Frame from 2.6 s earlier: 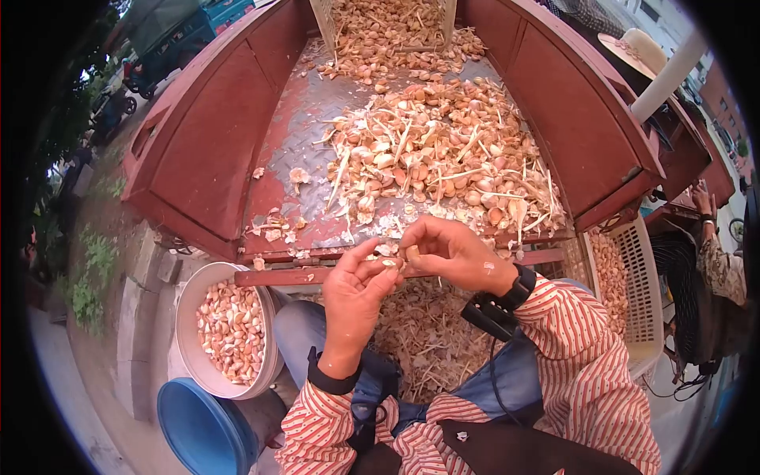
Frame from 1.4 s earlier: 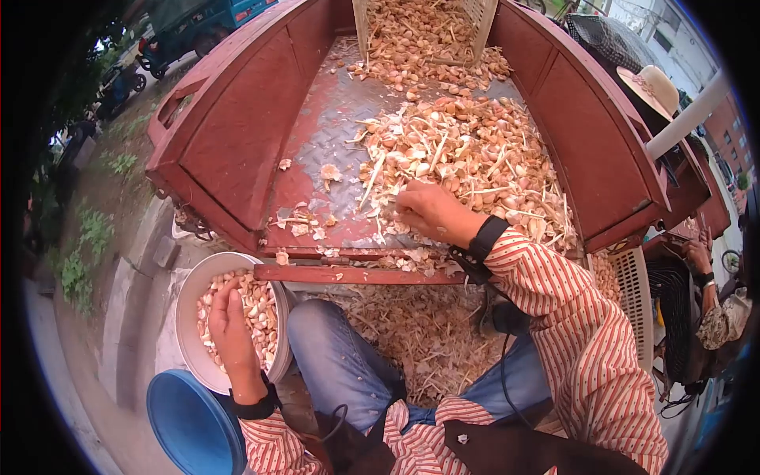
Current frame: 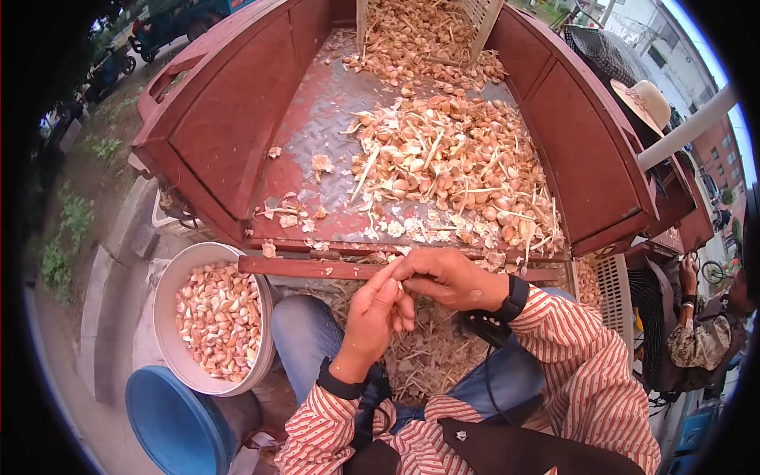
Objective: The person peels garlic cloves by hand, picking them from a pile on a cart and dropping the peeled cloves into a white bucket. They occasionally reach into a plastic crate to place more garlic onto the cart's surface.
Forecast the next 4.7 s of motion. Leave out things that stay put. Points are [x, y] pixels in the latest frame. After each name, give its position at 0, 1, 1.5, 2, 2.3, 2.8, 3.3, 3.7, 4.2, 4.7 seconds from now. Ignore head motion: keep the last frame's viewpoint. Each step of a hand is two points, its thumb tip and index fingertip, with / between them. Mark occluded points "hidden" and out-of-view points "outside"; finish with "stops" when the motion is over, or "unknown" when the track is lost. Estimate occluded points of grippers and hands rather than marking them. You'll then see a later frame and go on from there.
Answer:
pale garlic clove: hidden [459, 210] [447, 261] [458, 274] [477, 283] [521, 305] [586, 337] [338, 255] hidden hidden
small white garlic clove: hidden hidden hidden hidden hidden hidden [366, 249] [256, 356] hidden hidden
left hand: [392, 279]/[404, 262] [223, 336]/[210, 324] [442, 264]/[443, 258] [419, 271]/[425, 257] [234, 279]/[230, 268] [402, 208]/[408, 204] [355, 248]/[364, 233] [250, 361]/[247, 332] outside [568, 453]/[592, 445]
right hand: [410, 280]/[401, 274] [468, 207]/[461, 207] [450, 269]/[452, 266] [469, 276]/[464, 267] [619, 421]/[613, 430] [654, 362]/[652, 366] [587, 330]/[586, 307] [351, 255]/[345, 247] [470, 210]/[469, 198] [468, 187]/[467, 183]

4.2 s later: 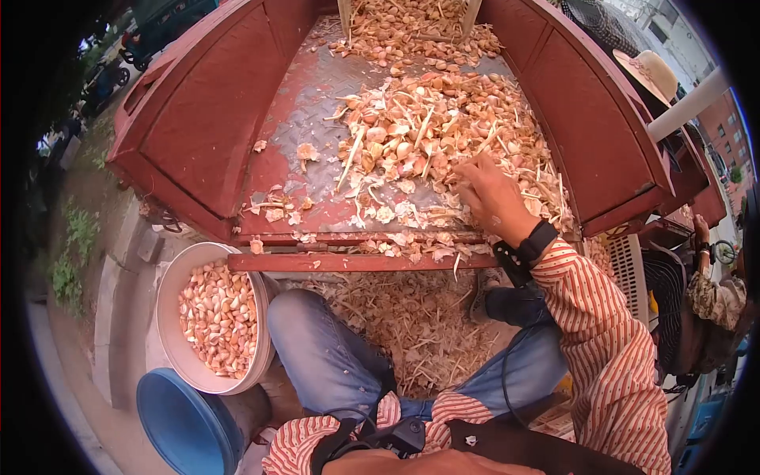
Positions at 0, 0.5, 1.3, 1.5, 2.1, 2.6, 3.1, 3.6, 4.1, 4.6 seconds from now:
garlic piece with dry stem: hidden [453, 168] [432, 208] [442, 208] [443, 224] [442, 234] hidden hidden hidden hidden
left hand: outside outside [430, 212]/[430, 204] [436, 212]/[442, 211] [437, 226]/[441, 225] [438, 235]/[447, 236] [416, 279]/[445, 281] [195, 282]/[197, 272] [461, 232]/[466, 209] [454, 242]/[451, 225]
right hand: [465, 190]/[463, 177] [461, 165]/[460, 161] [444, 205]/[441, 208] [454, 222]/[449, 205] [453, 235]/[447, 215] [446, 239]/[452, 226] [461, 245]/[464, 240] [465, 192]/[458, 181] [472, 215]/[461, 210] [473, 228]/[456, 225]

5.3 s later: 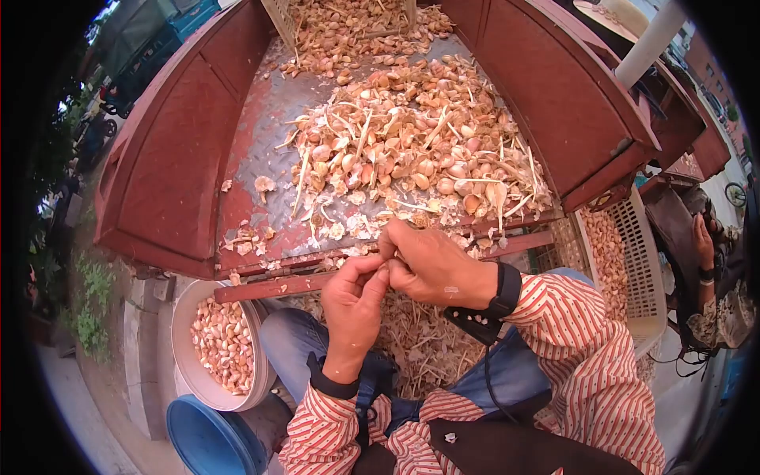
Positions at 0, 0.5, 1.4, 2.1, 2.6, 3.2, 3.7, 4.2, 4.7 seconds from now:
tan garlic clove: [373, 270] [363, 287] [340, 315] [324, 324] hidden hidden hidden hidden hidden
garlic piece with papery husk: hidden hidden hidden hidden hidden hidden hidden [391, 146] [381, 233]
left hand: [387, 271]/[386, 259] [363, 296]/[347, 267] [340, 324]/[323, 298] [325, 333]/[317, 317] [206, 418]/[203, 413] [363, 265]/[370, 256] [368, 278]/[369, 277] [214, 321]/[205, 311] [372, 220]/[373, 209]
right hand: [395, 265]/[396, 247] [388, 274]/[392, 266] [361, 318]/[361, 303] [378, 278]/[383, 284] [372, 243]/[357, 249] [376, 260]/[358, 237] [384, 281]/[392, 271] [404, 174]/[402, 169] [380, 221]/[381, 210]

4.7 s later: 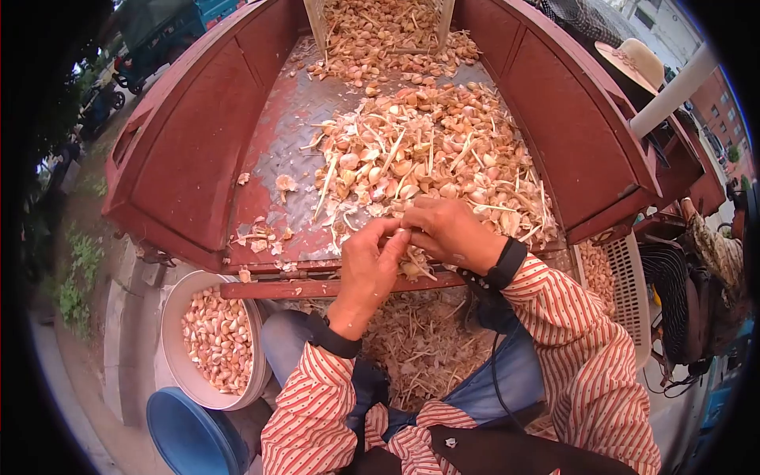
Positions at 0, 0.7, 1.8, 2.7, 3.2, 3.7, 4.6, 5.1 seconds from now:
garlic piece with papery husk: [410, 247] [397, 232] hidden hidden hidden hidden hidden hidden
left hand: [404, 234]/[403, 223] [385, 226]/[388, 225] [184, 349]/[190, 342] [371, 296]/[368, 280] [378, 302]/[374, 281] [379, 296]/[376, 277] [365, 297]/[368, 281] [371, 297]/[372, 279]
right hand: [410, 236]/[412, 226] [400, 249]/[412, 241] [407, 282]/[390, 270] [427, 291]/[428, 279] [443, 307]/[430, 285] [420, 317]/[417, 300] [386, 288]/[385, 283] [405, 320]/[398, 318]

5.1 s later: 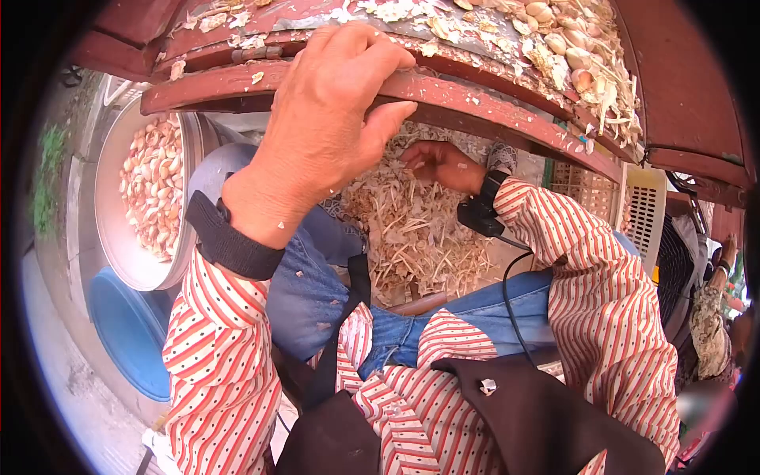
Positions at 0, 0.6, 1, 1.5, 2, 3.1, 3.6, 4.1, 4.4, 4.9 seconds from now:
cream garlic clove: hidden [414, 230] [353, 266] [272, 212] [260, 216] [386, 241] hidden hidden hidden hidden
garlic cluster with long stalk: hidden hidden hidden hidden hidden hidden hidden hidden [616, 75] [609, 6]
left hand: [392, 99]/[409, 60] [395, 226]/[394, 244] [339, 215]/[373, 221] [291, 197]/[317, 197] [281, 200]/[307, 186] [353, 217]/[386, 208] [133, 320]/[133, 315] [407, 47]/[411, 14] [613, 100]/[625, 92] [609, 9]/outside
right hand: [413, 172]/[404, 167] [409, 237]/[408, 220] [364, 263]/[342, 242] [389, 122]/[392, 114] [396, 163]/[390, 152] [501, 286]/[463, 227] [642, 126]/[639, 116] [621, 93]/[626, 84] [620, 81]/[626, 78] [617, 14]/[616, 8]

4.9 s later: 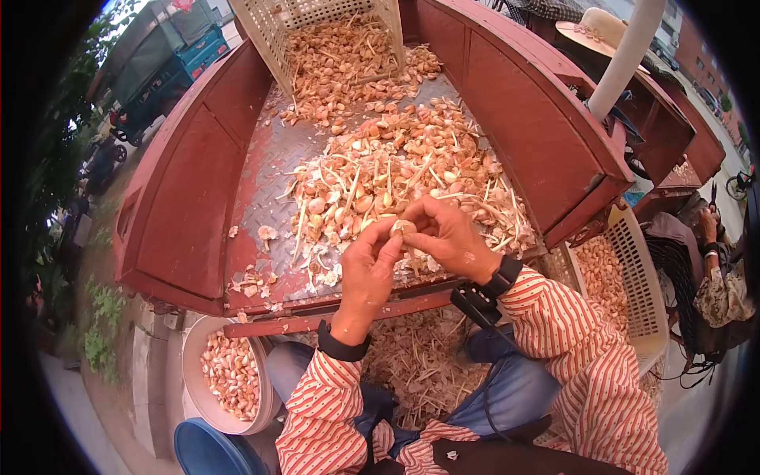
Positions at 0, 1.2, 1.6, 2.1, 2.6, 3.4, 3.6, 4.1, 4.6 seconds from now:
garlic cluster with long stalk: [403, 229] [375, 337] [371, 353] [363, 341] [380, 345] [391, 331] [377, 335] [384, 333] [391, 343]
left hand: [400, 237]/[399, 218] outside outside [208, 392]/[202, 379] [380, 351]/[377, 339] [285, 373]/[291, 364] [253, 361]/[250, 347] [389, 337]/[385, 329] [394, 349]/[390, 335]
right hand: [405, 234]/[408, 224] [380, 343]/[384, 328] [376, 358]/[377, 345] [364, 348]/[368, 333] [383, 354]/[386, 336] [395, 334]/[391, 320] [384, 340]/[382, 325] [390, 330]/[389, 324] [387, 332]/[398, 323]

